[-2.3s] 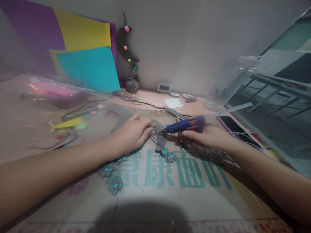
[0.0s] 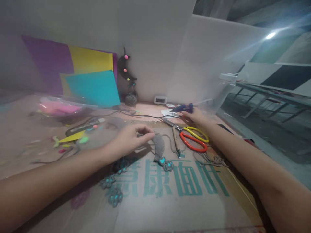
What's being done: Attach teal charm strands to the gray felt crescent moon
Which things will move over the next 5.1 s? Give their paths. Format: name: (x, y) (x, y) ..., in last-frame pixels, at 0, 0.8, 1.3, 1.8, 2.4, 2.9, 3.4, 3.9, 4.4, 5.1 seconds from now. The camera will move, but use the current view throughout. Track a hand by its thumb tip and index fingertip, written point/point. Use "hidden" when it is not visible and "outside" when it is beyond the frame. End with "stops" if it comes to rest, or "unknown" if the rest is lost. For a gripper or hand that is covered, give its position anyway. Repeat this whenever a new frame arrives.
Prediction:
gray crescent moon: (158, 142) (158, 143) (159, 141) (159, 141) (159, 141) (159, 141) (159, 141) (158, 141) (158, 137) (157, 132)
teal heart and paw charm strand: (165, 162) (172, 147) (163, 162) (166, 176) (164, 182) (164, 184) (165, 187) (164, 182) stops
left hand: (153, 134)/(152, 138) (161, 133)/(158, 134) (156, 141)/(154, 141) (156, 139)/(155, 141) (156, 138)/(155, 141) (157, 140)/(155, 142) (156, 140)/(155, 142) (155, 134)/(155, 131) (155, 129)/(153, 127) (155, 122)/(153, 120)
right hand: (181, 112)/(184, 114) (176, 151)/(174, 146) (167, 167)/(163, 167) (167, 162)/(160, 167) (168, 171)/(162, 174) (168, 172)/(161, 175) (168, 174)/(162, 178) (172, 173)/(162, 171) (168, 140)/(166, 138) (162, 134)/(166, 141)

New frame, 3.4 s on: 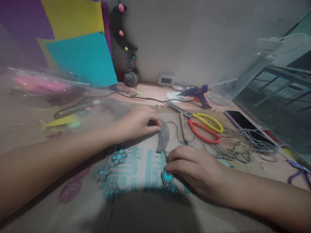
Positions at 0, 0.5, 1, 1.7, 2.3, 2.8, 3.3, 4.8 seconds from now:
gray crescent moon: (164, 129) (163, 129) (163, 125) (163, 119) (168, 112) (165, 110) (162, 104) (166, 107)
teal heart and paw charm strand: (168, 178) (167, 174) (167, 173) (167, 175) (168, 176) (166, 175) (163, 167) (162, 166)
left hand: (161, 128)/(159, 130) (160, 121)/(160, 117) (160, 115)/(157, 113) (161, 106)/(158, 104) (170, 124)/(164, 127) (166, 119)/(158, 126) (165, 113)/(157, 119) (153, 104)/(154, 128)
right hand: (174, 170)/(166, 173) (179, 169)/(167, 166) (176, 129)/(173, 126) (169, 123)/(173, 131) (176, 120)/(179, 130) (174, 123)/(166, 124) (164, 147)/(165, 144) (173, 131)/(172, 141)

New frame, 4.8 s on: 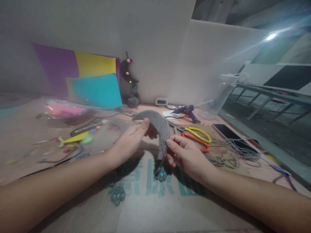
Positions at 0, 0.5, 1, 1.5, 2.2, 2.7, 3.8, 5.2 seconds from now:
gray crescent moon: (160, 122) (164, 119) (162, 122) (163, 121) (162, 122) (159, 125) (162, 122) (185, 62)
teal heart and paw charm strand: (160, 171) (162, 167) (163, 167) (163, 167) (162, 167) (162, 167) (162, 168) (167, 136)
left hand: (151, 121)/(152, 139) (161, 134)/(159, 141) (162, 138)/(159, 143) (163, 144)/(159, 143) (162, 134)/(160, 139) (160, 132)/(154, 140) (163, 143)/(159, 143) (150, 115)/(154, 130)
right hand: (165, 139)/(166, 148) (166, 135)/(167, 143) (164, 140)/(167, 147) (165, 138)/(167, 146) (164, 140)/(166, 146) (162, 143)/(165, 150) (164, 140)/(168, 148) (180, 102)/(179, 113)

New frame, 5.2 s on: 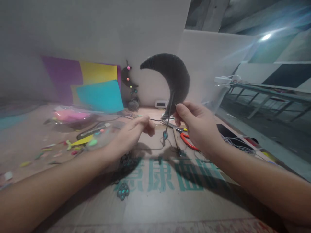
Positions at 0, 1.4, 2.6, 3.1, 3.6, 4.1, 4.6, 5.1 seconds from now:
gray crescent moon: (177, 71) (184, 59) (164, 103) (158, 113) (165, 102) (162, 107) (161, 108) (156, 115)
teal heart and paw charm strand: (165, 135) (167, 130) (161, 150) (156, 153) (162, 155) (159, 156) (158, 152) (153, 162)
left hand: (150, 117)/(153, 130) (163, 148)/(169, 133) (152, 124)/(156, 113) (158, 124)/(153, 129) (156, 118)/(159, 130) (161, 131)/(158, 134) (164, 139)/(158, 133) (158, 121)/(155, 131)
right hand: (175, 105)/(175, 114) (179, 94)/(177, 103) (167, 123)/(169, 130) (161, 132)/(164, 139) (168, 122)/(168, 130) (165, 128)/(166, 135) (165, 128)/(168, 137) (167, 125)/(163, 130)

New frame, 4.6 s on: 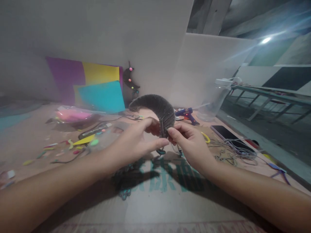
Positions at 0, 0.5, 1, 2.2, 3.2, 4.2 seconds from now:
gray crescent moon: (164, 109) (159, 115) (155, 112) (161, 117) (175, 106) (162, 117)
teal heart and paw charm strand: (161, 152) (156, 162) (154, 155) (150, 164) (164, 160) (161, 164)
left hand: (167, 139)/(160, 134) (161, 121)/(157, 131) (155, 114)/(151, 125) (161, 129)/(162, 129) (156, 125)/(159, 123) (162, 127)/(158, 131)
right hand: (167, 128)/(170, 137) (170, 125)/(166, 130) (171, 122)/(171, 124) (161, 130)/(170, 142) (177, 115)/(183, 134) (167, 128)/(168, 140)

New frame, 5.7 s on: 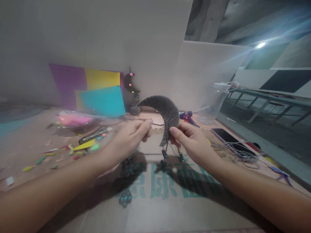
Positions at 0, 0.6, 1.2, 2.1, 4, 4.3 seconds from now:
gray crescent moon: (169, 109) (167, 108) (164, 116) (155, 118) (126, 96) (129, 107)
teal heart and paw charm strand: (165, 154) (160, 155) (160, 157) (157, 150) (139, 142) (132, 142)
left hand: (153, 120)/(146, 139) (159, 130)/(160, 134) (162, 133)/(161, 138) (162, 116)/(159, 115) (127, 88)/(131, 92) (134, 95)/(135, 92)
right hand: (169, 128)/(170, 136) (166, 132)/(164, 136) (164, 137)/(162, 141) (165, 142)/(167, 146) (155, 135)/(147, 134) (155, 123)/(159, 120)

